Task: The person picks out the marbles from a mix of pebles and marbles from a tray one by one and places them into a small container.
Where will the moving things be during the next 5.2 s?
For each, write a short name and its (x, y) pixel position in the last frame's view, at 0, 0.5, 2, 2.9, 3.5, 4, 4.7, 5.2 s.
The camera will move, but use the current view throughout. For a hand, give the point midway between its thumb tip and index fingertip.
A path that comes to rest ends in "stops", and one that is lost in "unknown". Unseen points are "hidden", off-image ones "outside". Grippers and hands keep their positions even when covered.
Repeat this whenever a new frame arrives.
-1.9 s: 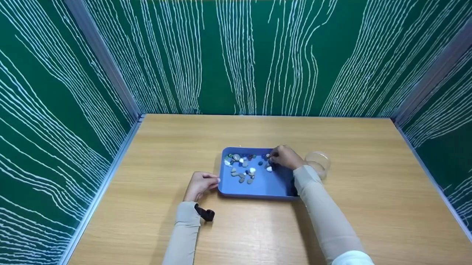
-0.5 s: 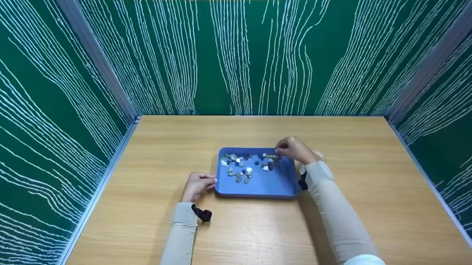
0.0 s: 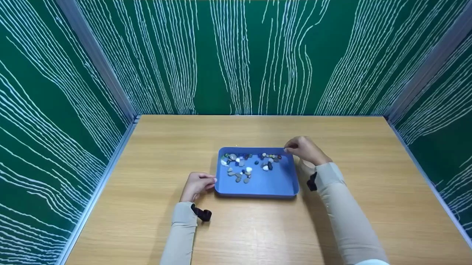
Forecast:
clear glass marble: (285, 150) (294, 151) (309, 155) hidden hidden hidden hidden hidden
right hand: (295, 148) (303, 150) (318, 152) (320, 154) (317, 153) (310, 152) (297, 150) (289, 149)

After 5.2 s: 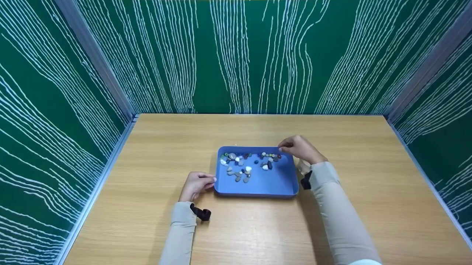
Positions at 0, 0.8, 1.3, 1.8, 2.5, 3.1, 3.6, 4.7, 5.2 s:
greenish glass marble: hidden hidden hidden hidden hidden (263, 159) (263, 159) (269, 154) (275, 152)
right hand: (289, 148) (275, 150) (271, 153) (272, 154) (270, 155) (271, 157) (272, 157) (279, 152) (284, 152)

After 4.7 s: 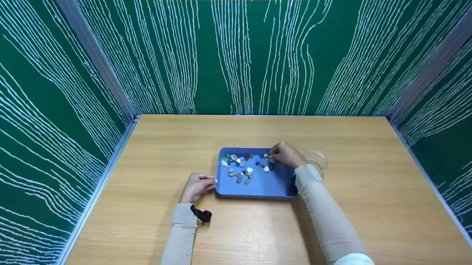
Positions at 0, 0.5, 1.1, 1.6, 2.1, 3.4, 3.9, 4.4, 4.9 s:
greenish glass marble: (271, 155) (277, 153) (288, 152) (296, 153) (303, 154) (312, 157) hidden hidden hidden
right hand: (280, 154) (286, 153) (297, 151) (306, 152) (312, 153) (322, 155) stops

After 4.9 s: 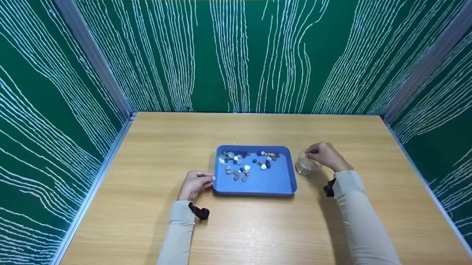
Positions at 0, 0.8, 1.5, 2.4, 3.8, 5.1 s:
right hand: (315, 153) (310, 151) (296, 146) (277, 146) (268, 150) (267, 156)

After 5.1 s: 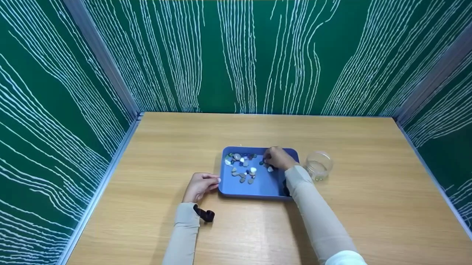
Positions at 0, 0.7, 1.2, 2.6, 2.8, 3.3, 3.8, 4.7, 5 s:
dark blue marble: hidden (266, 157) (271, 155) (295, 154) (300, 154) (309, 156) (312, 157) (314, 167) (314, 167)
right hand: (274, 158) (275, 158) (280, 155) (305, 154) (309, 154) (319, 156) stops

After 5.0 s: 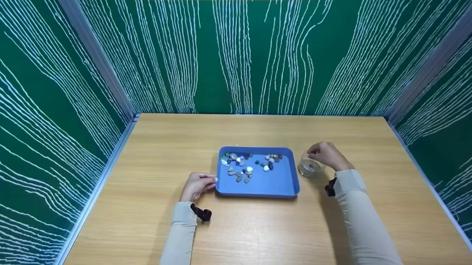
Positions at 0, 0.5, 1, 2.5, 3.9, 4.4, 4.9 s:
right hand: (317, 154) (313, 152) (307, 150) (274, 148) (261, 153) (261, 155) (260, 158)

